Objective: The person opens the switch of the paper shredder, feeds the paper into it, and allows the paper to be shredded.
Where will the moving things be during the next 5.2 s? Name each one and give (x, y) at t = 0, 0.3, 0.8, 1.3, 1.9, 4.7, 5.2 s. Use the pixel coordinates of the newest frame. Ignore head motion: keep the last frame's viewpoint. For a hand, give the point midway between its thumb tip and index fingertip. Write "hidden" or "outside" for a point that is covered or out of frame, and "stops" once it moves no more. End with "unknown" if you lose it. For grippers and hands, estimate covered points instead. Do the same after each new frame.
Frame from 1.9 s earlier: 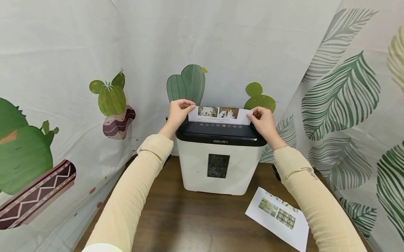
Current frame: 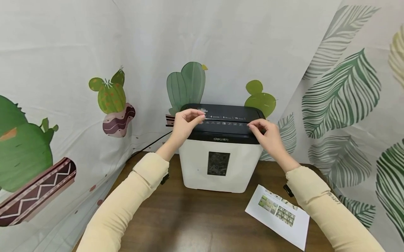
left hand: (205, 116) (211, 130) (226, 150) (239, 172) (247, 190) (251, 213) (251, 213)
right hand: (251, 126) (258, 128) (268, 140) (280, 163) (290, 184) (308, 215) (306, 215)

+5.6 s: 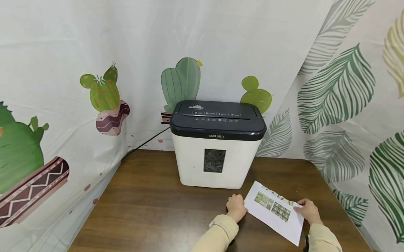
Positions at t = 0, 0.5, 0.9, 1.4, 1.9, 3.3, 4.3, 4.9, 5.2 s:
white paper sheet with green photos: (275, 211) (275, 209) (271, 209) (265, 203) (256, 199) (227, 190) (224, 171) (224, 151) (224, 142)
left hand: (247, 209) (248, 201) (251, 202) (250, 199) (242, 196) (212, 187) (196, 173) (193, 153) (193, 143)
right hand: (300, 208) (299, 202) (294, 199) (289, 194) (283, 192) (245, 196) (244, 176) (249, 157) (252, 150)

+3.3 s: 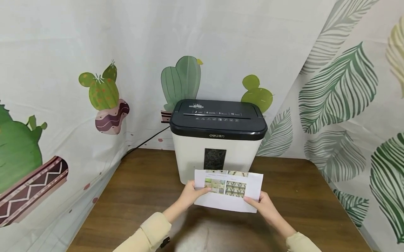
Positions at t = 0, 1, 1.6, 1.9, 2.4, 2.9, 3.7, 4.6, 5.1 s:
white paper sheet with green photos: (227, 190) (224, 171) (225, 152) (225, 142) (225, 126) (226, 104) (225, 99) (220, 102) (219, 105)
left hand: (212, 187) (196, 173) (193, 153) (193, 142) (192, 128) (191, 106) (195, 100) (191, 97) (189, 103)
right hand: (245, 196) (244, 176) (250, 157) (253, 150) (256, 131) (260, 112) (255, 104) (254, 100) (253, 101)

